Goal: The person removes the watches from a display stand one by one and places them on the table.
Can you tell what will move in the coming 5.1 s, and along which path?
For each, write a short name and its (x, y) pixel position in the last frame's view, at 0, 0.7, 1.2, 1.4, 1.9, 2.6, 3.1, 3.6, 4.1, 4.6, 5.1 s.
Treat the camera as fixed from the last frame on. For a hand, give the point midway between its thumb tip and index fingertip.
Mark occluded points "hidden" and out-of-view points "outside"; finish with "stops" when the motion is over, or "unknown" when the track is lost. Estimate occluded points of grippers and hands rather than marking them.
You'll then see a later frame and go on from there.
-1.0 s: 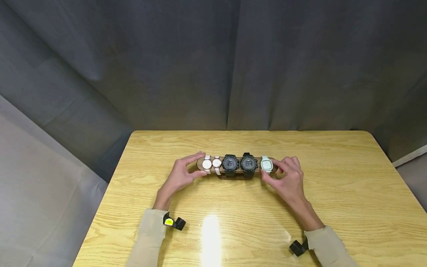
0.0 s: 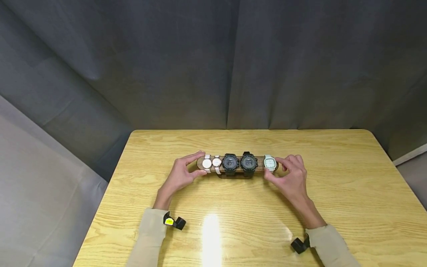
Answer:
mint green digital watch: (270, 163) (273, 162) (278, 160) (280, 160) (283, 158) (286, 158) (287, 158) (288, 159) (290, 160) (289, 162) (288, 163)
right hand: (275, 164) (279, 163) (283, 161) (285, 160) (288, 159) (291, 159) (292, 159) (292, 159) (295, 159) stops

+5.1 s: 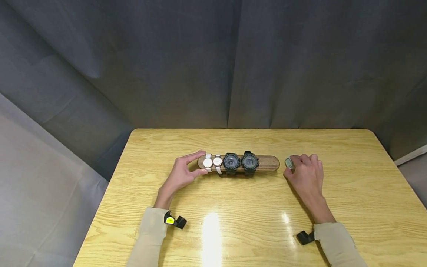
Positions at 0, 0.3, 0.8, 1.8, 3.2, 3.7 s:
right hand: (295, 162) (294, 162) (294, 162) (290, 158) (267, 165) (261, 166)

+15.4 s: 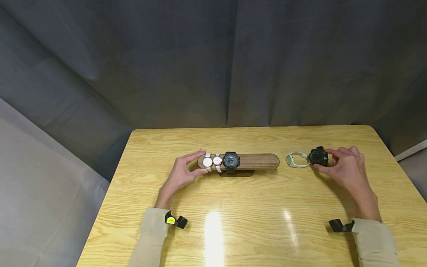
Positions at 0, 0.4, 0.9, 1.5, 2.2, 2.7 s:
right hand: (324, 160) (326, 161) (326, 162) (325, 161) (302, 161) (287, 162)

